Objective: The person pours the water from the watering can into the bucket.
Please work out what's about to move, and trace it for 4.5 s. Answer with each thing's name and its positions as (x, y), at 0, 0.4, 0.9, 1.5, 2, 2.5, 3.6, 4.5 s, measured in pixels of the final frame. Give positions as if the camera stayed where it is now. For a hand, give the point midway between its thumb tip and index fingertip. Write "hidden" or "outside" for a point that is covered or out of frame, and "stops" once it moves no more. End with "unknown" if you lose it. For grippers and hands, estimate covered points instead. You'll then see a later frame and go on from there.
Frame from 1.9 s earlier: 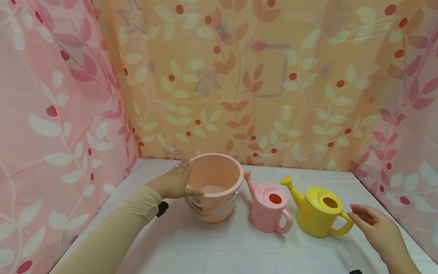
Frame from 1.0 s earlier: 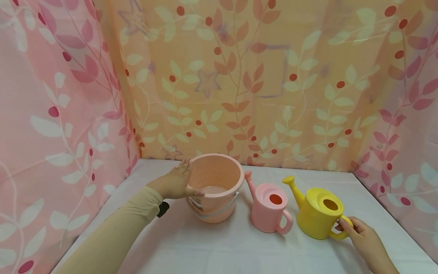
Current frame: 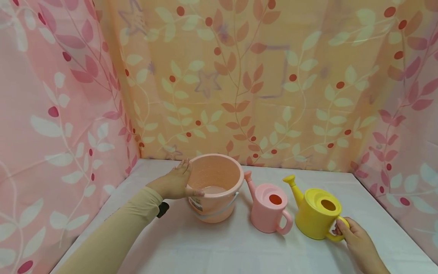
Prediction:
yellow watering can: (318, 215) (317, 214) (318, 212) (320, 201) (318, 189) (307, 176) (277, 171) (269, 173)
right hand: (337, 224) (337, 221) (339, 216) (341, 205) (341, 192) (330, 174) (293, 164) (278, 161)

